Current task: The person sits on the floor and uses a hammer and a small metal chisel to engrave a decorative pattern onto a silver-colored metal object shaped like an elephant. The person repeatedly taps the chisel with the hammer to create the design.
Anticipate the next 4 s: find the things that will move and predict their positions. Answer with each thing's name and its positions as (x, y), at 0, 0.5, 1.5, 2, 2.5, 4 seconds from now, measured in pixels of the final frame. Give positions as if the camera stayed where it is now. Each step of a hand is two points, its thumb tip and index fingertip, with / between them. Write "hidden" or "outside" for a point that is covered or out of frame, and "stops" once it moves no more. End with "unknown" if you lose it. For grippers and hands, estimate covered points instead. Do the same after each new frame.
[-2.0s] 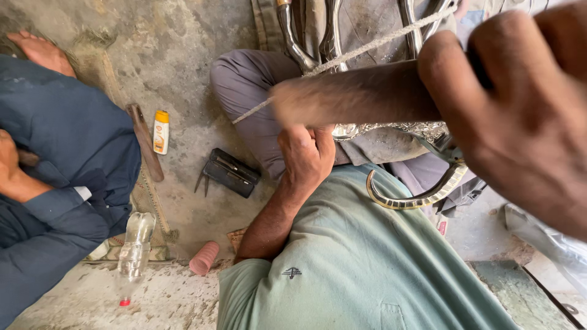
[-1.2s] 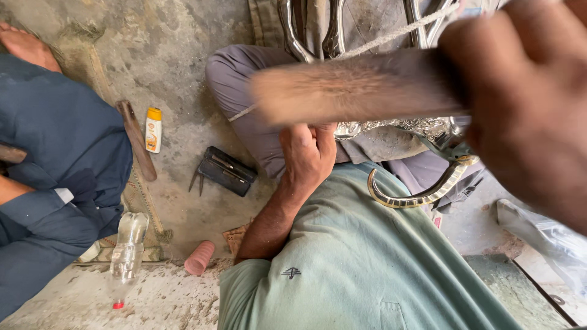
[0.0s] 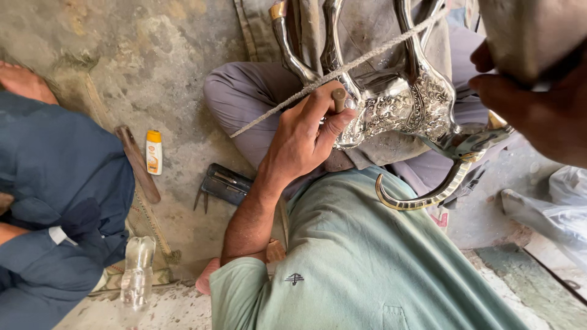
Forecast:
wooden mallet stick: (530, 37) (441, 66) (443, 58) (478, 37) (475, 66) (502, 56)
small chisel with wooden handle: (339, 101) (342, 106) (343, 107) (335, 107) (319, 95) (353, 111)
left hand: (353, 115)/(346, 93) (352, 115)/(346, 91) (349, 119)/(349, 92) (350, 116)/(338, 92) (334, 103)/(327, 90) (362, 122)/(352, 105)
right hand: (483, 76)/(478, 46) (503, 62)/(466, 27) (513, 67)/(477, 32) (496, 71)/(477, 39) (544, 63)/(510, 38) (512, 88)/(499, 60)

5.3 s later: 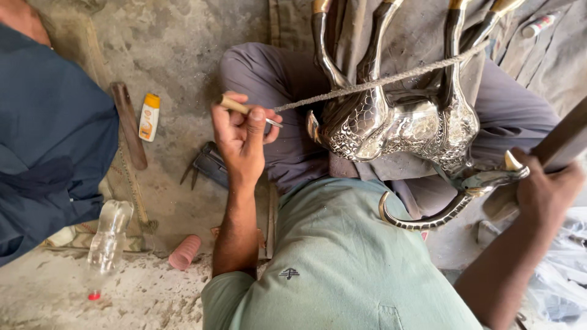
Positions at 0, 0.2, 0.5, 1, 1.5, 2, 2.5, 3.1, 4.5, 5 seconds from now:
wooden mallet stick: (561, 142) (556, 152) (564, 138) (580, 158) (477, 40) (372, 51) (418, 76) (395, 63) (521, 35) (454, 68)
small chisel with wooden handle: (249, 111) (267, 108) (304, 109) (340, 89) (341, 92) (341, 93) (343, 100) (342, 97) (358, 108) (354, 108)
left hand: (258, 108)/(245, 96) (278, 110)/(265, 96) (320, 117)/(305, 95) (362, 103)/(346, 71) (364, 97)/(347, 92) (363, 99)/(348, 93) (363, 101)/(348, 97) (364, 103)/(349, 103) (380, 112)/(362, 87) (375, 110)/(358, 100)
right hand: (521, 159)/(527, 158) (507, 156)/(515, 155) (504, 153)/(515, 153) (534, 166)/(570, 155) (500, 112)/(572, 42) (476, 60)/(481, 38) (476, 66)/(481, 39) (479, 62)/(492, 35) (570, 81)/outside (553, 64)/(528, 31)

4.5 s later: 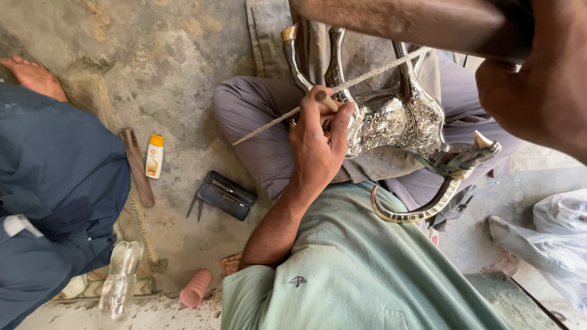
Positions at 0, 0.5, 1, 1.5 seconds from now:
wooden mallet stick: (440, 20) (395, 53) (408, 40) (442, 15)
left hand: (349, 104)/(330, 86) (345, 105)/(330, 99) (348, 106)/(330, 91) (350, 107)/(335, 95)
right hand: (490, 48)/outside (467, 35)/(439, 13) (479, 30)/(449, 11) (482, 39)/(461, 22)

